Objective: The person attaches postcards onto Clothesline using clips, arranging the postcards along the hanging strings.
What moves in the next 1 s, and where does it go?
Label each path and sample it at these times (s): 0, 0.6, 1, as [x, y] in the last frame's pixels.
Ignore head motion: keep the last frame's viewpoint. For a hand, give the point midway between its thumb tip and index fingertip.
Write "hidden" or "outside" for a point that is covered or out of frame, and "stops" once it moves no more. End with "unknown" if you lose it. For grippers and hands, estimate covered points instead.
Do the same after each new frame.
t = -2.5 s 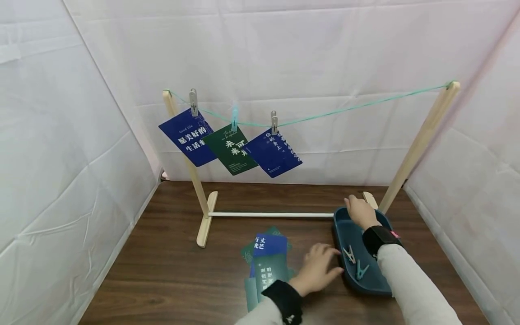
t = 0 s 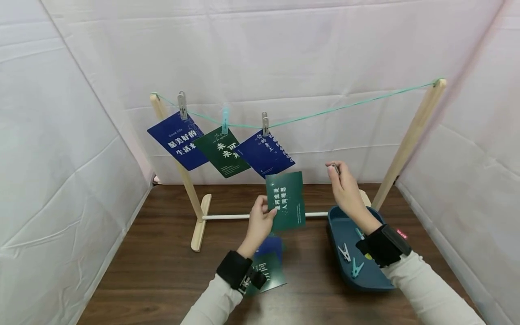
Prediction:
green postcard with two lines of medium text: [285, 200] [303, 165] [306, 152]
gray clothespin: [336, 171] [332, 130] [313, 104]
left hand: [277, 204] [294, 174] [298, 163]
right hand: [327, 166] [327, 122] [314, 95]

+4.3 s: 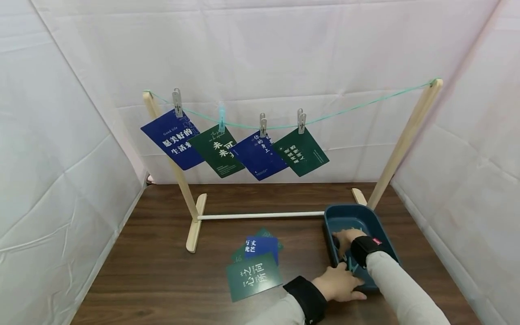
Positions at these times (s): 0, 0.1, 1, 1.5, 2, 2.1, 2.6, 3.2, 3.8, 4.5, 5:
green postcard with four large characters 心之所向: [253, 276] [253, 276] [253, 276] [256, 273] [256, 273] [255, 274] [253, 272] [255, 245] [284, 225] [328, 187] [340, 151]
gray clothespin: hidden hidden hidden hidden [343, 227] [342, 217] [309, 200] [309, 199] [318, 195] [349, 155] [354, 105]
left hand: [365, 286] [365, 287] [305, 267] [263, 265] [254, 261] [252, 259] [242, 267] [248, 224] [272, 212] [309, 176] [321, 141]
right hand: [335, 243] [335, 243] [337, 237] [335, 236] [340, 220] [340, 213] [306, 198] [301, 197] [314, 190] [348, 144] [351, 96]

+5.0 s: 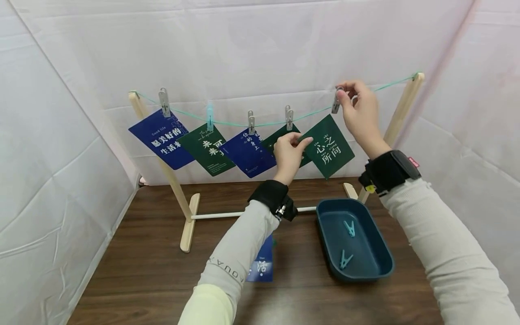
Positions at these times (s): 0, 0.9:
right hand: [336, 92] [324, 94]

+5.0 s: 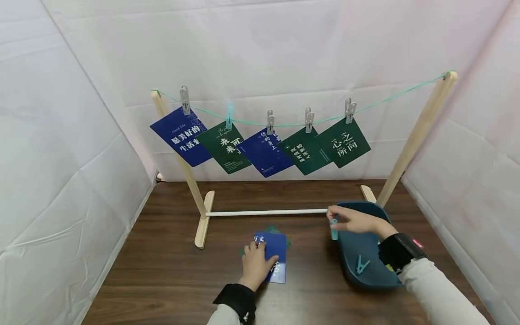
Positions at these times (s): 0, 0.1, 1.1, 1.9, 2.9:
blue postcard with white characters 生活: [271, 257] [271, 257] [282, 242] [338, 198] [396, 140]
turquoise clothespin: [334, 229] [323, 232] [303, 235] [362, 189] [412, 95]
left hand: [274, 247] [270, 248] [276, 237] [323, 200] [375, 154]
right hand: [332, 222] [323, 225] [311, 233] [356, 179] [412, 89]

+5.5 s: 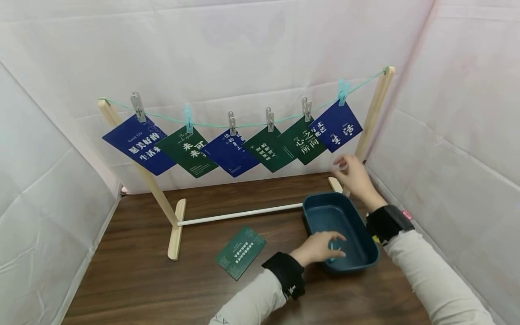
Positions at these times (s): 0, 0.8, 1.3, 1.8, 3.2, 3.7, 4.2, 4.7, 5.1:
green postcard with two lines of small text: [241, 253] [241, 253] [241, 253] [241, 253] [245, 253] [263, 236] [281, 209] [331, 176] [366, 144]
turquoise clothespin: [334, 252] [334, 252] [334, 252] [337, 254] [316, 209] [320, 211] [324, 208] [369, 131] [392, 73]
left hand: [344, 243] [347, 267] [347, 266] [346, 267] [239, 249] [254, 237] [283, 215] [329, 191] [358, 162]
right hand: [333, 167] [328, 235] [329, 240] [333, 243] [317, 205] [315, 202] [325, 199] [371, 125] [393, 68]

